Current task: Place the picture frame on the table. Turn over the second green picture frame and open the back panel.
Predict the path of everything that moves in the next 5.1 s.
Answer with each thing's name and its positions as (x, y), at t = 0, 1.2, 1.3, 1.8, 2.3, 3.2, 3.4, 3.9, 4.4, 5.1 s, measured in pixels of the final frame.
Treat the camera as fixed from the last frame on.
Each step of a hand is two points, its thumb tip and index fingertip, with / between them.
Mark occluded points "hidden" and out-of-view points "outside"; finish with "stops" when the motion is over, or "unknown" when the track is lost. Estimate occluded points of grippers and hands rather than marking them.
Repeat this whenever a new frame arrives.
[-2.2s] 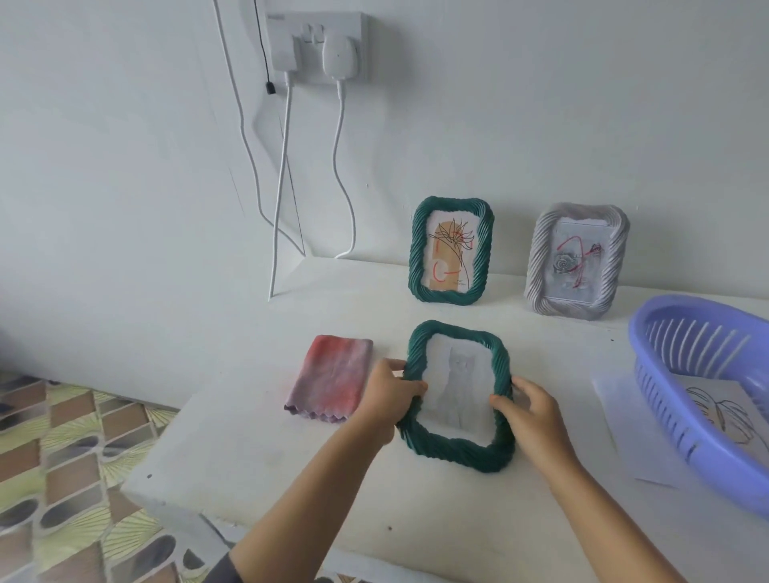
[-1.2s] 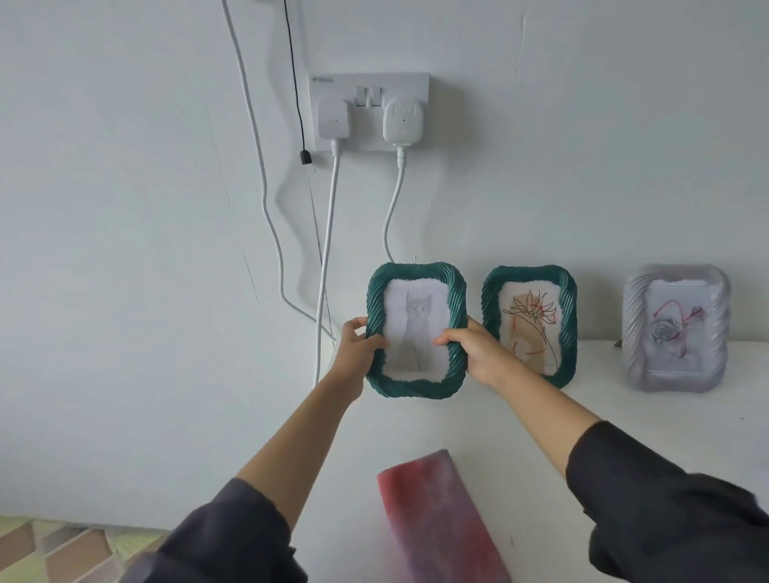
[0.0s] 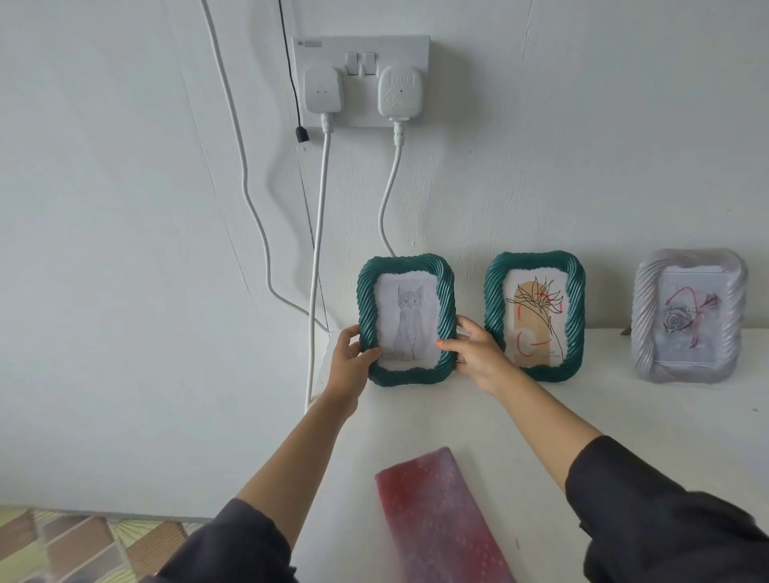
green picture frame with red-marked glass: (535, 316) (535, 316) (535, 316) (535, 316) (535, 316) (569, 330) (612, 348) (755, 469) (685, 530) (672, 545)
brown cardboard back panel: hidden hidden hidden hidden hidden hidden hidden hidden (704, 538) (675, 548)
paper with orange flower drawing: (535, 316) (535, 316) (535, 316) (535, 316) (535, 316) (568, 331) (611, 348) (747, 468) hidden hidden
left hand: (377, 350)/(370, 329) (374, 348)/(368, 330) (374, 347)/(365, 329) (350, 343)/(339, 317) (503, 361)/(483, 324) (533, 377)/(519, 342) (580, 396)/(557, 362) (647, 411)/(625, 396) (626, 431)/(624, 410) (609, 501)/(556, 454)
right hand: (434, 346)/(435, 317) (429, 305)/(420, 304) (434, 312)/(429, 311) (455, 337)/(449, 340) (562, 331)/(598, 300) (614, 359)/(612, 333) (660, 366)/(660, 348) outside outside/(735, 464) (707, 558)/(676, 514)

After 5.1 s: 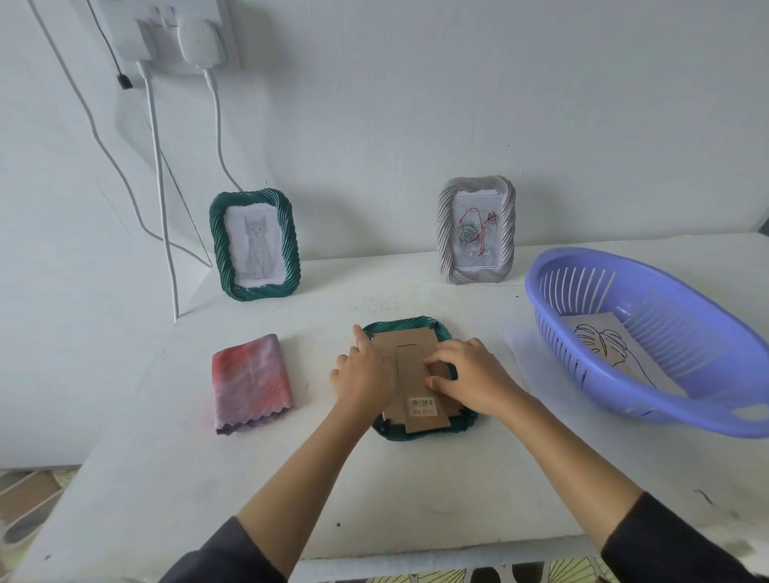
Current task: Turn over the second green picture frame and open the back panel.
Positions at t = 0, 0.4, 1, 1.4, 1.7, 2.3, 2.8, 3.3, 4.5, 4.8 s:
left hand: (375, 353)/(352, 331) (374, 336)/(378, 329) (382, 325)/(383, 328) (385, 324)/(383, 328) (388, 320)/(382, 322) (379, 337)/(382, 336) (394, 438)/(400, 414) (394, 435)/(391, 411) (380, 365)/(382, 359) (379, 363)/(386, 359)
right hand: (424, 377)/(420, 357) (429, 335)/(421, 323) (440, 325)/(438, 330) (435, 322)/(438, 327) (439, 317)/(438, 325) (450, 343)/(443, 341) (451, 429)/(453, 409) (454, 435)/(456, 418) (444, 363)/(441, 344) (444, 362)/(442, 343)

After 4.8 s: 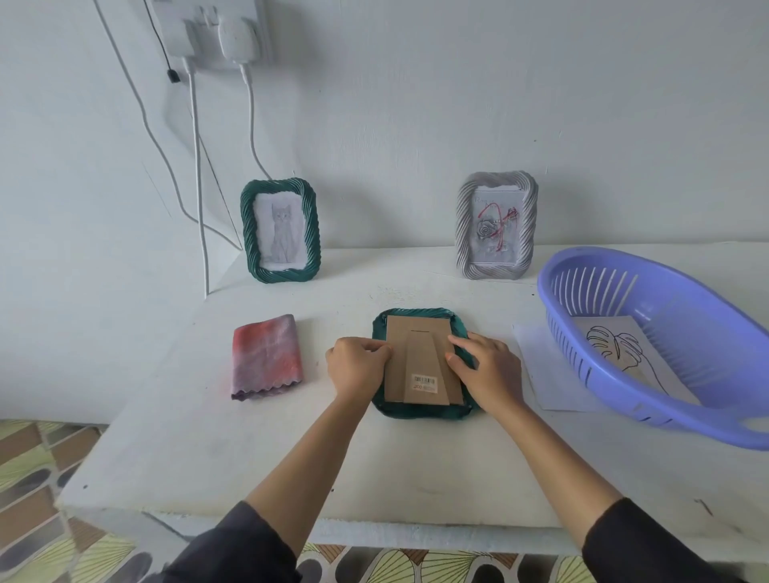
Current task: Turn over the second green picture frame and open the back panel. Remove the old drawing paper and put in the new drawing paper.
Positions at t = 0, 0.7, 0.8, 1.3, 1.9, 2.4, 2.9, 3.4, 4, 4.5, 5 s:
brown cardboard back panel: (422, 359) (408, 342) (381, 327) (343, 345) (335, 355) (329, 358) stops
paper with orange flower drawing: hidden (411, 374) (411, 374) (411, 374) (411, 374) (411, 374) (411, 374) (411, 374) (413, 366) (418, 360) (456, 316)
left hand: (385, 348)/(393, 345) (375, 336)/(380, 321) (348, 326)/(353, 311) (309, 341)/(317, 328) (303, 344)/(310, 337) (279, 338)/(276, 323) (303, 336)/(302, 317) (325, 343)/(328, 329) (402, 363)/(385, 355) (401, 363)/(385, 343) (434, 325)/(425, 304)
right hand: (450, 352)/(449, 334) (460, 345)/(457, 324) (456, 347)/(454, 326) (454, 351)/(450, 335) (455, 350)/(449, 335) (456, 351)/(449, 334) (455, 351)/(449, 334) (450, 354)/(449, 334) (448, 352)/(452, 331) (448, 350)/(454, 330) (567, 352)/(582, 306)

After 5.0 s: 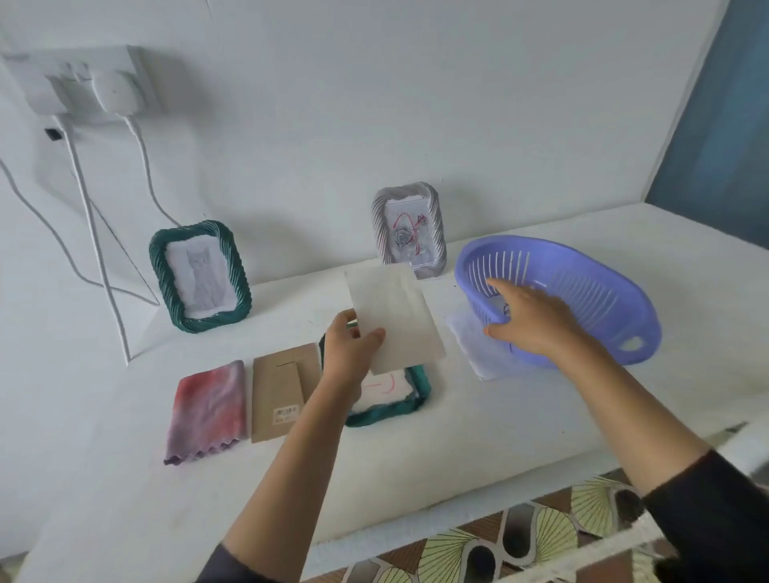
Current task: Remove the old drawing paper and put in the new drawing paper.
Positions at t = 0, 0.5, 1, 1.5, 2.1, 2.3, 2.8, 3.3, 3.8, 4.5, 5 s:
paper with orange flower drawing: (394, 317) (479, 337) (485, 342) (491, 353) stops
paper with leaf drawing: hidden hidden hidden (547, 318) (548, 315) (548, 313) (568, 278) (413, 296) (377, 366) stops
purple plastic basket: (559, 298) (575, 294) (572, 297) (557, 301) (560, 301) (560, 300) (568, 302) stops
left hand: (377, 332)/(365, 315) (467, 348)/(447, 331) (484, 346)/(467, 334) (479, 275)/(461, 262) (497, 299)/(479, 280) (497, 297)/(478, 278) (501, 263)/(486, 259) (386, 296)/(396, 299) (335, 359)/(317, 344) (348, 371)/(340, 357) (309, 363)/(298, 347)
right hand: (491, 327)/(494, 286) (506, 316)/(497, 282) (505, 329)/(498, 306) (535, 311)/(560, 306) (582, 325)/(578, 317) (587, 317)/(582, 318) (569, 269)/(589, 277) (434, 291)/(432, 275) (397, 358)/(405, 343) (392, 366)/(393, 349) (395, 366)/(393, 347)

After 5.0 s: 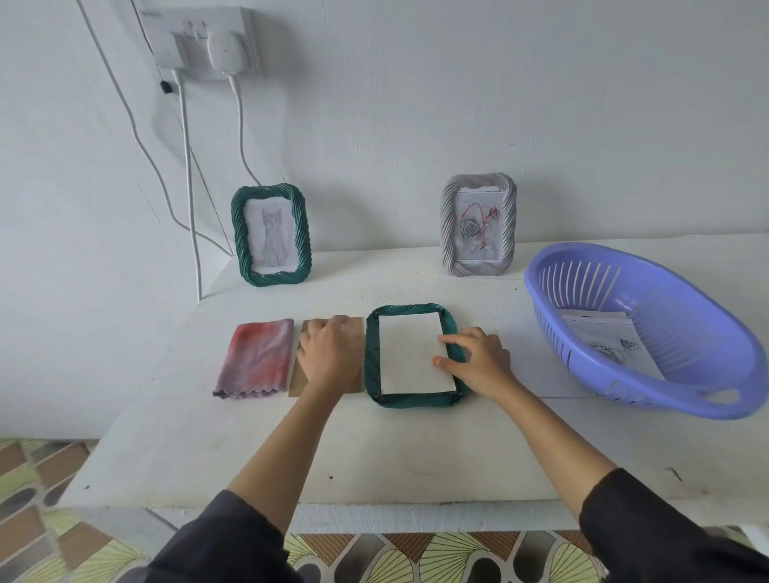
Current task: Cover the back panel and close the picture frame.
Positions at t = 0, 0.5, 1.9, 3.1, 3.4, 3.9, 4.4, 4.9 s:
brown cardboard back panel: (327, 356) (333, 354) (417, 346) (416, 352) stops
paper with leaf drawing: (415, 352) (413, 352) (416, 384) hidden hidden hidden hidden hidden
left hand: (351, 335)/(343, 317) (342, 349)/(306, 330) (409, 330)/(398, 331) (403, 339)/(390, 346) (403, 343)/(388, 351) (372, 353)/(366, 338) (381, 373)/(377, 367) (385, 389)/(387, 379)
right hand: (434, 356)/(436, 337) (433, 356)/(436, 335) (448, 340)/(435, 329) (450, 337)/(442, 343) (451, 330)/(447, 334) (459, 346)/(458, 350) (441, 387)/(448, 369) (441, 400)/(440, 384)

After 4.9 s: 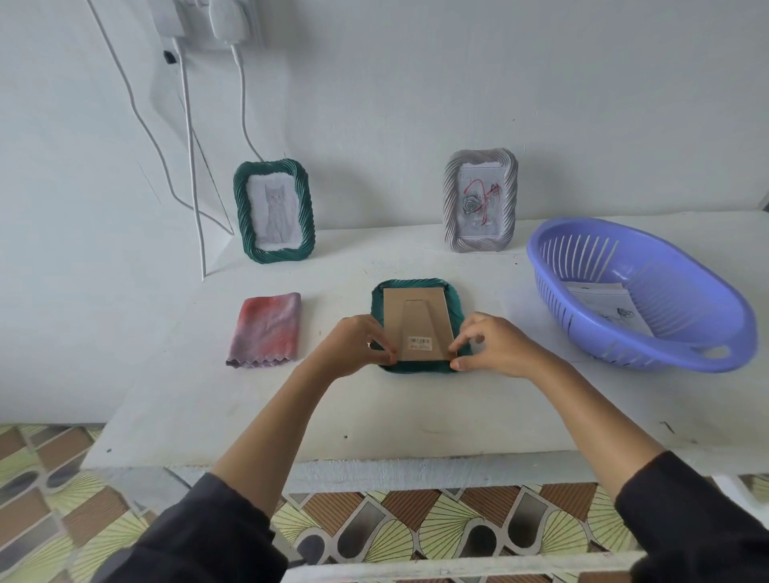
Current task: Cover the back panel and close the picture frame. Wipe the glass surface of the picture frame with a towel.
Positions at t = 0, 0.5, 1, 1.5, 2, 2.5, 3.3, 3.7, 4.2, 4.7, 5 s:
green picture frame with red-marked glass: (419, 325) (418, 324) (418, 324) (419, 328) (420, 331) (420, 330) (423, 323) (436, 305) (402, 332) stops
brown cardboard back panel: (418, 323) (417, 323) (417, 323) (418, 327) (418, 330) (419, 329) (422, 322) (434, 305) hidden hidden hidden
left hand: (393, 357)/(395, 348) (395, 359)/(394, 357) (392, 350)/(389, 354) (383, 288)/(381, 282) (385, 285)/(387, 277) (387, 287)/(389, 282) (370, 302)/(375, 298) (408, 256)/(416, 262) (373, 314)/(371, 312) (368, 322)/(364, 322) (349, 300)/(347, 296)
right hand: (449, 365)/(446, 351) (449, 359)/(450, 355) (450, 353)/(456, 361) (439, 286)/(440, 283) (438, 288)/(438, 284) (439, 290)/(440, 286) (466, 317)/(461, 296) (425, 257)/(421, 247) (439, 316)/(445, 295) stops

